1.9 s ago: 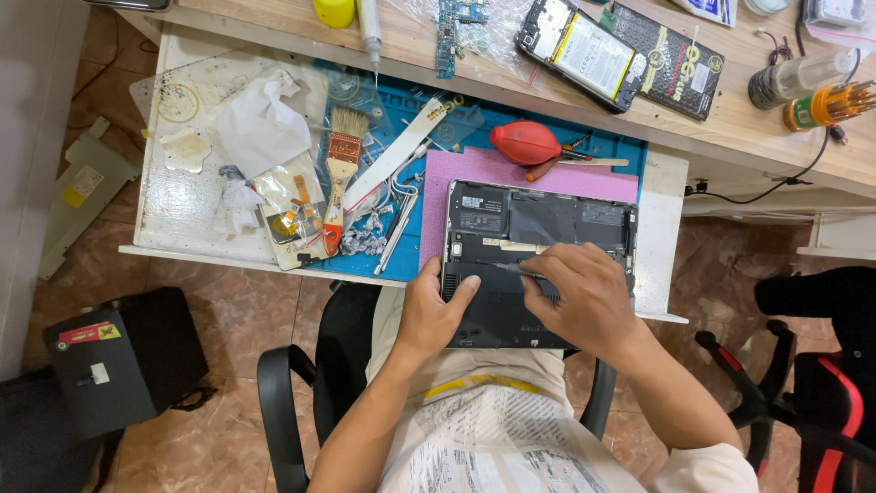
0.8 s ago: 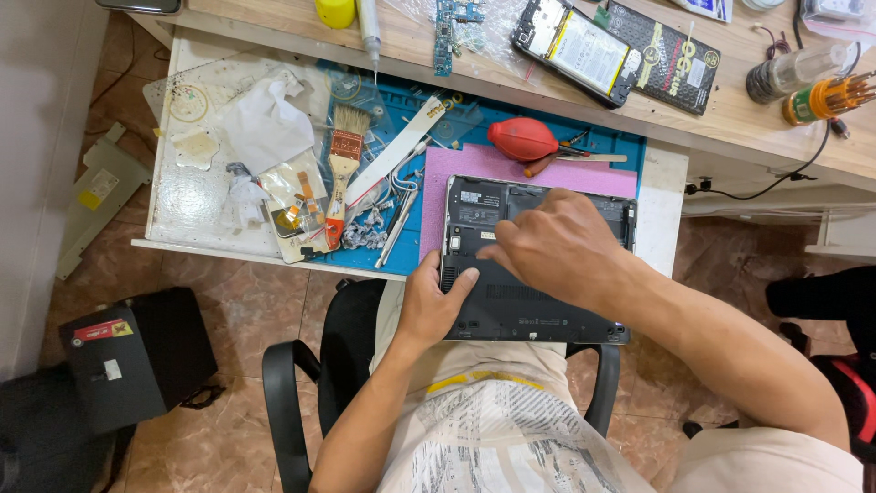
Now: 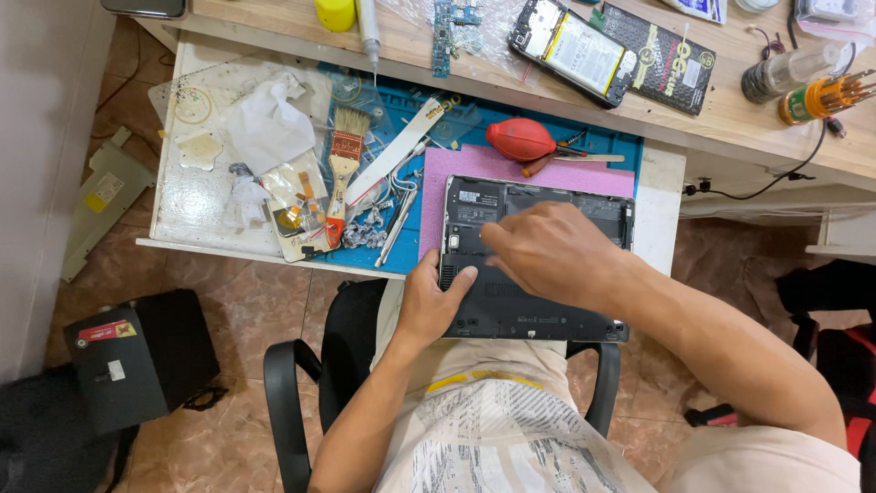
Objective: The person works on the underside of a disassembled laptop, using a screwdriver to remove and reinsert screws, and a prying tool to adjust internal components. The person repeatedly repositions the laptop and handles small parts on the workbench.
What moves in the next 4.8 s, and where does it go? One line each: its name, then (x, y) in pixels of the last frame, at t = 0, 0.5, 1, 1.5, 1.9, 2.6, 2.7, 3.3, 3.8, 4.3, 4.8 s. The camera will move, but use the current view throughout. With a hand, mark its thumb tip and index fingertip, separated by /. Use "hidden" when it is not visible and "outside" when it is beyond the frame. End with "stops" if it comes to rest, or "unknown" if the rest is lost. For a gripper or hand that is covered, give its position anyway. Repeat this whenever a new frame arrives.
slim metal screwdriver: hidden hidden (486, 259) (486, 257) hidden hidden hidden hidden hidden (620, 272) (608, 270)
left hand: (471, 265)/(463, 262) (471, 265)/(463, 263) (446, 257)/(456, 275) (441, 258)/(454, 275) (438, 257)/(451, 278) (437, 257)/(450, 278) (438, 257)/(453, 273) (436, 262)/(451, 260) (429, 262)/(425, 252) (478, 269)/(466, 259) (489, 269)/(474, 260)
right hand: (492, 253)/(507, 250) (494, 255)/(500, 250) (481, 261)/(482, 255) (481, 259)/(485, 254) (462, 251)/(480, 249) (465, 249)/(490, 244) (469, 250)/(476, 243) (469, 260)/(470, 245) (480, 253)/(488, 248) (618, 276)/(623, 273) (603, 273)/(608, 270)

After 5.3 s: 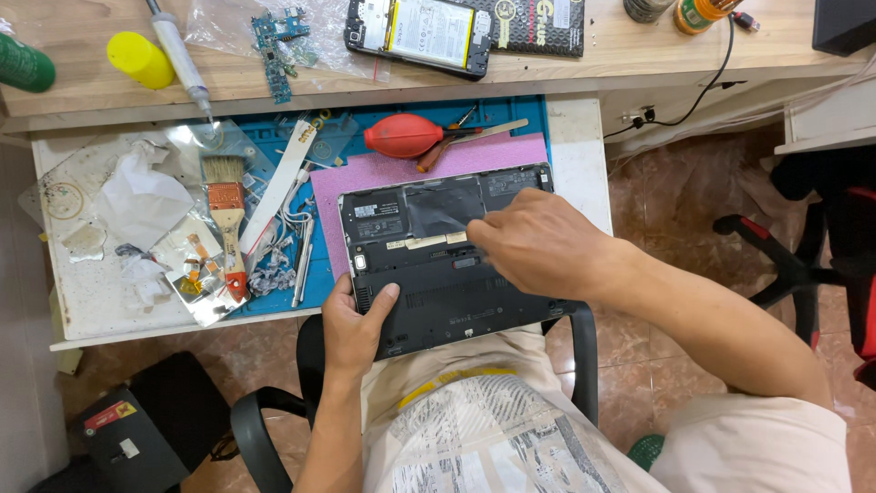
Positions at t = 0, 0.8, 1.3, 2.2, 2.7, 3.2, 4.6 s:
slim metal screwdriver: hidden hidden hidden hidden (622, 239) (602, 244) hidden
left hand: (394, 282)/(379, 275) (393, 284)/(379, 276) (395, 286)/(382, 279) (396, 284)/(383, 277) (392, 303)/(345, 267) (397, 302)/(345, 270) (406, 317)/(355, 279)
right hand: (487, 250)/(493, 246) (483, 257)/(489, 236) (491, 261)/(486, 231) (487, 249)/(493, 240) (616, 246)/(621, 236) (601, 247)/(609, 249) (563, 242)/(604, 226)

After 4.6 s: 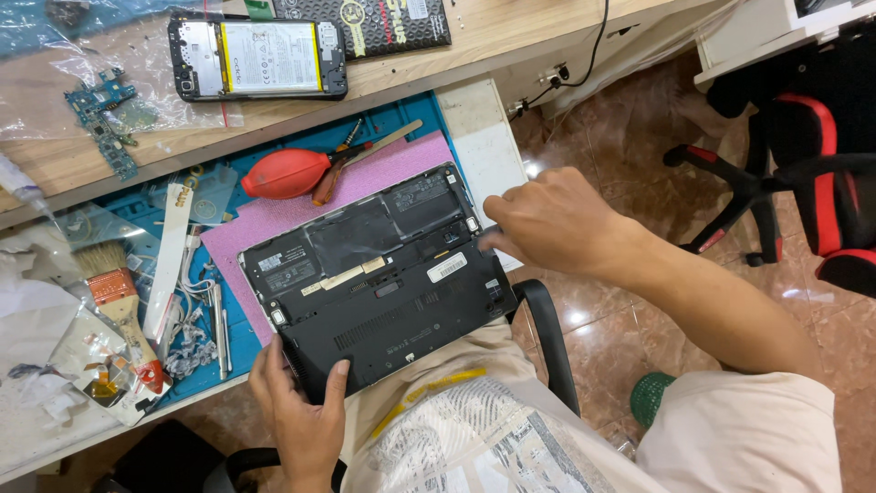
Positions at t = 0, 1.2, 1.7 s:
left hand: (339, 364)/(277, 337) (477, 301)/(486, 261) (496, 325)/(490, 255)
right hand: (480, 246)/(517, 220) (494, 233)/(502, 217) (501, 239)/(486, 222)

